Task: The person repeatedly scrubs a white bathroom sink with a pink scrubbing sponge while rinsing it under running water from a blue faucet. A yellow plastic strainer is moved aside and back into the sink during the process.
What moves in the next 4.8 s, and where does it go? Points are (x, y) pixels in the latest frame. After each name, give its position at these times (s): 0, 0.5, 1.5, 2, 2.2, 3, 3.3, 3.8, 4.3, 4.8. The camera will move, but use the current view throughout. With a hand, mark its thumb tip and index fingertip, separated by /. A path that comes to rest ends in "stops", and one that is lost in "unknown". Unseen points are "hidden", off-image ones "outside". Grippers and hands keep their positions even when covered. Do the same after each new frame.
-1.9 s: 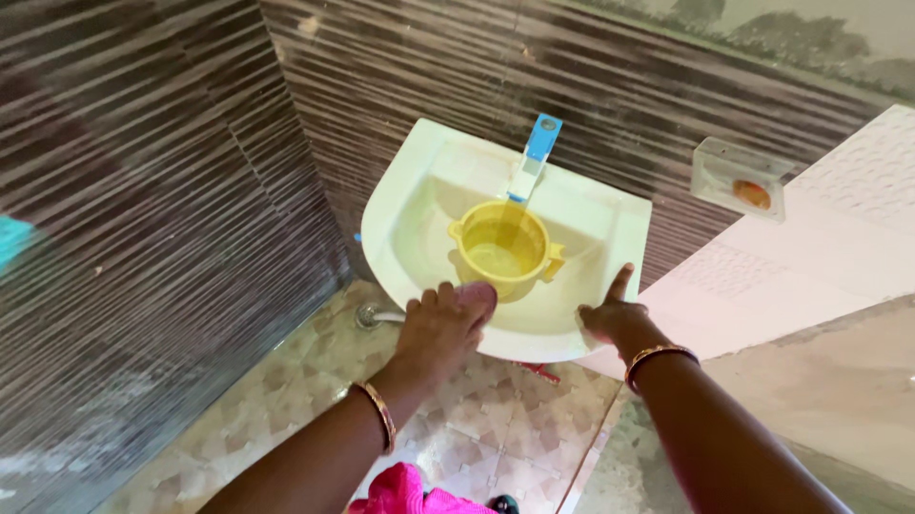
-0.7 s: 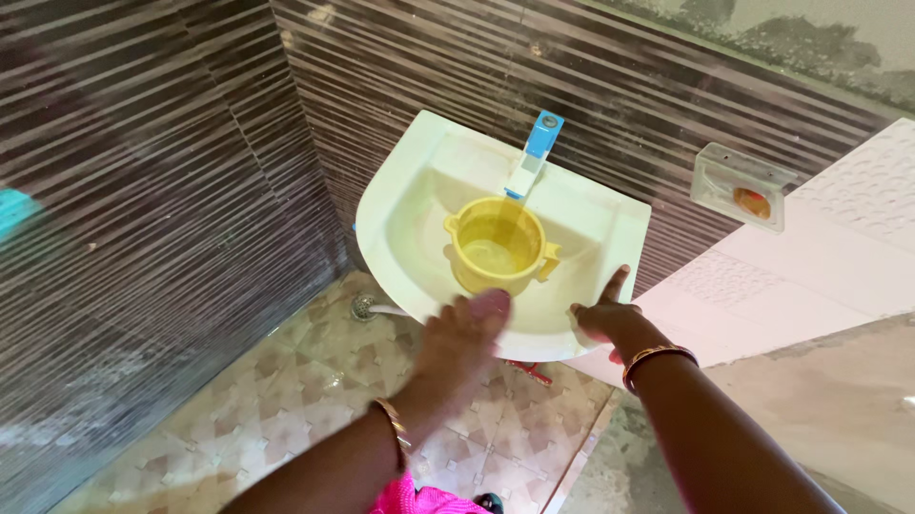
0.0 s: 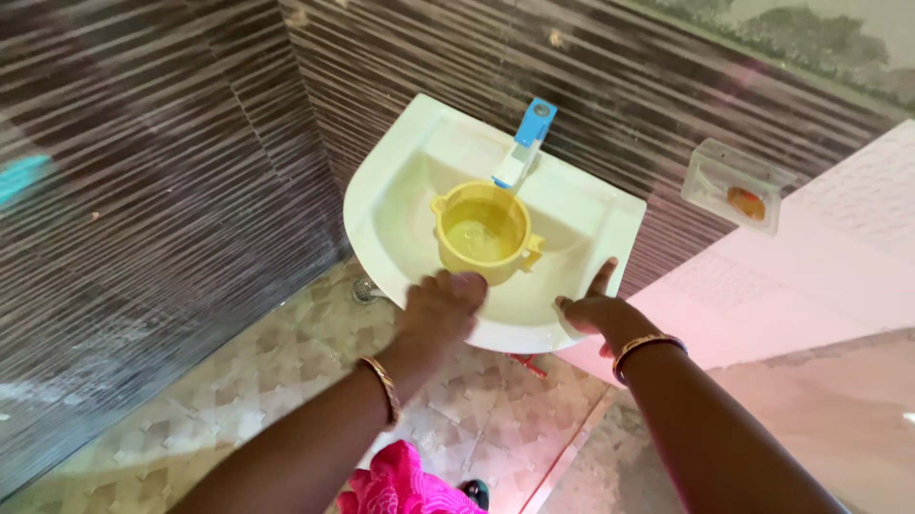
pink scrub brush: (463, 293) (383, 246) (378, 158) (430, 121) (418, 116) (473, 149) (453, 134) (459, 133) stops
yellow plastic mug: (483, 231) (483, 231) (449, 234) (452, 141) (477, 192) (483, 231) (475, 229) stops
left hand: (472, 319)/(464, 293) (397, 268)/(378, 245) (390, 185)/(381, 164) (429, 154)/(427, 131) (430, 143)/(422, 119) (465, 173)/(471, 157) (457, 164)/(448, 142) (467, 161)/(447, 127) (448, 180)/(439, 138) (412, 175)/(395, 130)
right hand: (557, 298)/(628, 263) (553, 306)/(598, 256) (439, 251)/(466, 211) (399, 124)/(460, 97) (435, 171)/(495, 145) (515, 234)/(524, 227) (502, 129)/(542, 93) (522, 133)/(531, 83) (446, 157)/(469, 138) (453, 170)/(471, 127)

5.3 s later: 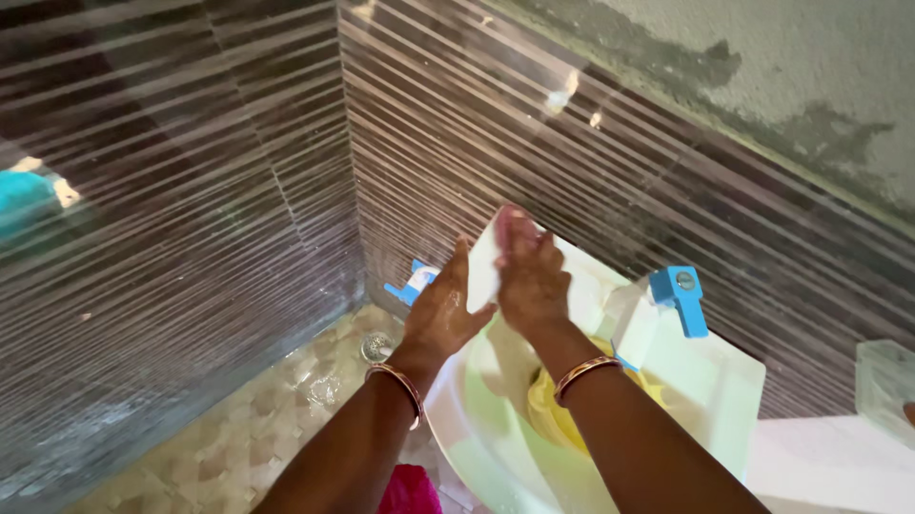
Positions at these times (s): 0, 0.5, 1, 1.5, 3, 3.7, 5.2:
pink scrub brush: (515, 234) (567, 257) (522, 231) (465, 295) outside outside (733, 459)
left hand: (500, 304)/(461, 231) (498, 306)/(457, 232) (493, 294)/(454, 237) (407, 290)/(446, 280) outside/(462, 415) outside/(465, 440) outside/(466, 429)
right hand: (499, 264)/(519, 215) (549, 289)/(571, 233) (511, 259)/(522, 210) (471, 335)/(459, 280) outside outside (716, 486)/(742, 439)

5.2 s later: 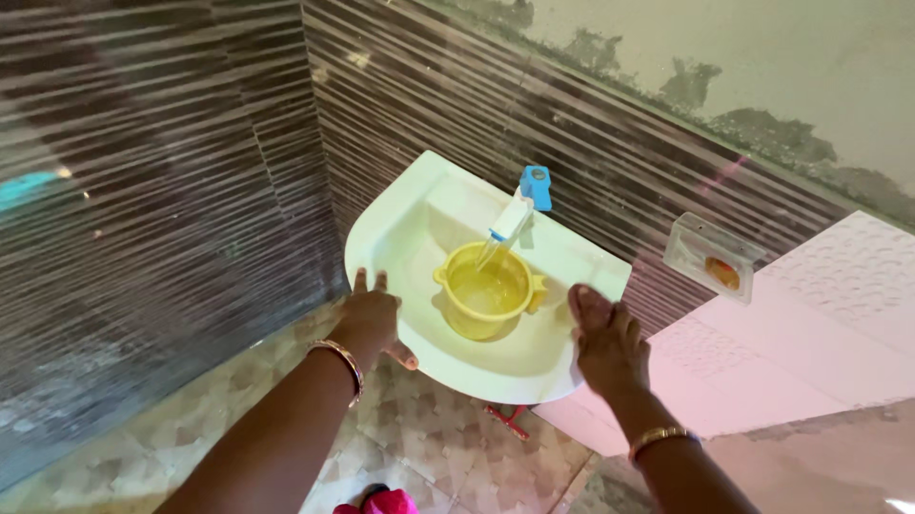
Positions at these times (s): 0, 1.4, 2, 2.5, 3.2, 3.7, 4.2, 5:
pink scrub brush: (589, 310) (553, 244) (552, 237) (550, 230) (553, 218) (535, 207) (512, 230) (469, 187)
left hand: (408, 372)/(392, 300) (521, 234)/(497, 231) (510, 242)/(496, 225) (526, 240)/(494, 237) (494, 216)/(517, 230) (508, 210)/(523, 223) (480, 235)/(481, 253) (397, 236)/(398, 199)
right hand: (578, 332)/(595, 294) (538, 265)/(548, 230) (543, 262)/(552, 222) (532, 242)/(555, 211) (555, 207)/(556, 182) (522, 210)/(556, 178) (495, 252)/(530, 203) (464, 217)/(479, 172)

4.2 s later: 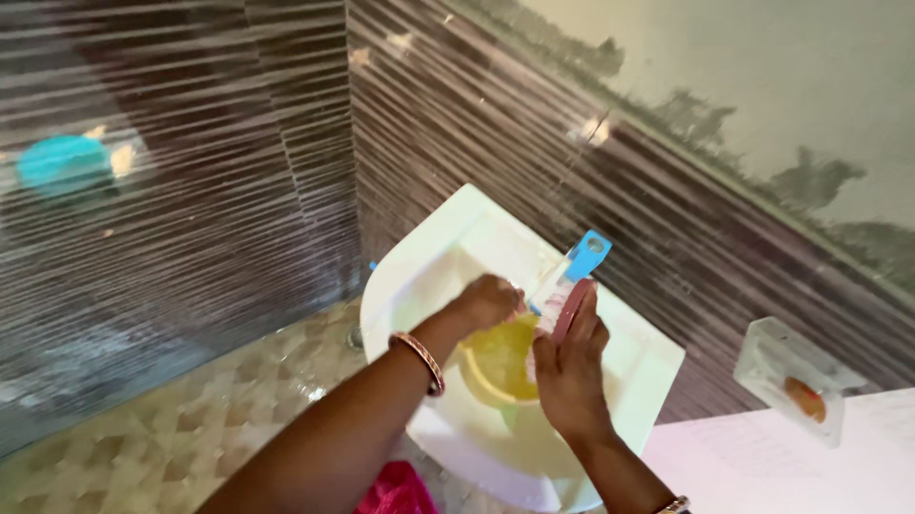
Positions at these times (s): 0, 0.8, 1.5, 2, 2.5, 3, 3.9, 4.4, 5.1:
pink scrub brush: (566, 318) (514, 232) (498, 226) (481, 219) (478, 223) (473, 210) (399, 271) (392, 350) (598, 436)
left hand: (520, 293)/(518, 310) (428, 285)/(434, 244) (428, 284)/(431, 241) (427, 284)/(431, 240) (428, 285)/(431, 242) (403, 268)/(416, 231) (395, 285)/(403, 260) (384, 350)/(379, 297) (442, 454)/(454, 383)
right hand: (543, 341)/(592, 288) (503, 264)/(527, 216) (489, 253)/(501, 212) (484, 250)/(482, 204) (486, 261)/(480, 207) (472, 247)/(473, 188) (418, 303)/(402, 247) (414, 379)/(383, 327) (602, 480)/(613, 409)

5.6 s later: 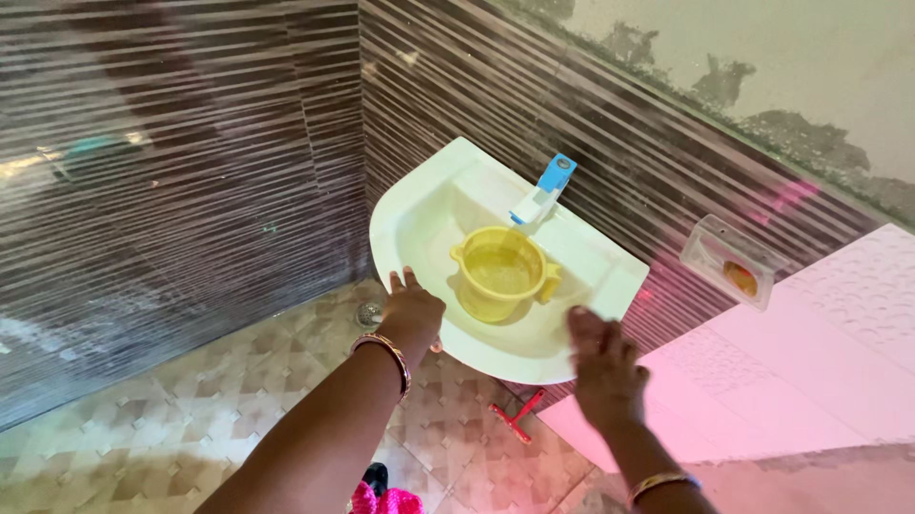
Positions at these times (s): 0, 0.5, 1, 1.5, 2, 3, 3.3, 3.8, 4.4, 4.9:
pink scrub brush: (586, 330) (582, 319) (601, 314) (587, 314) (565, 318) (572, 248) (543, 226) (518, 206) (577, 243) (565, 228)
left hand: (432, 353)/(426, 312) (430, 346)/(422, 302) (421, 351)/(420, 306) (422, 346)/(423, 310) (421, 345)/(420, 308) (488, 233)/(483, 237) (526, 199)/(538, 219) (490, 170)/(549, 196) (525, 196)/(534, 221) (549, 211)/(519, 216)
right hand: (578, 365)/(590, 324) (574, 354)/(581, 303) (580, 342)/(596, 296) (579, 344)/(592, 301) (569, 338)/(568, 293) (561, 265)/(579, 238) (546, 244)/(546, 204) (516, 234)/(519, 194) (571, 258)/(576, 230) (556, 257)/(563, 218)

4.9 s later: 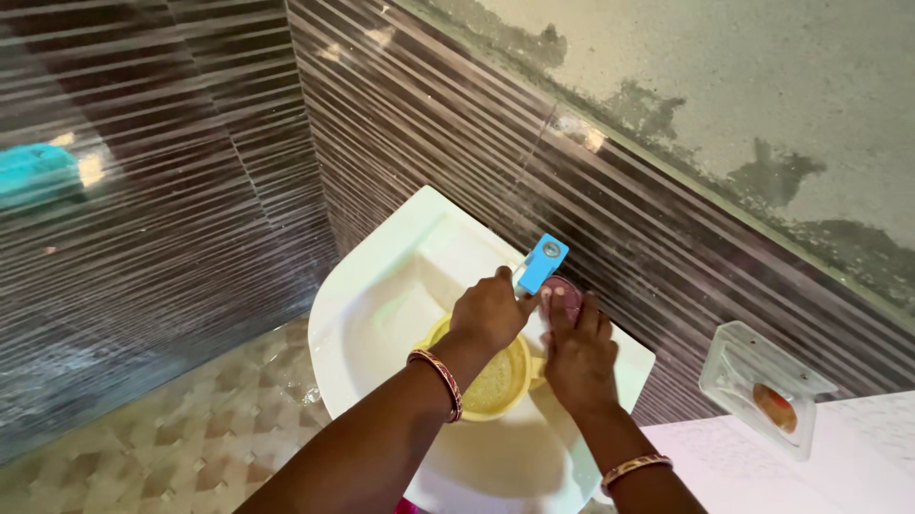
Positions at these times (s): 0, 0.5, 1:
left hand: (543, 293)/(505, 289) (527, 284)/(507, 285) (512, 258)/(504, 275)
right hand: (551, 339)/(560, 292) (570, 343)/(579, 299) (575, 301)/(588, 257)

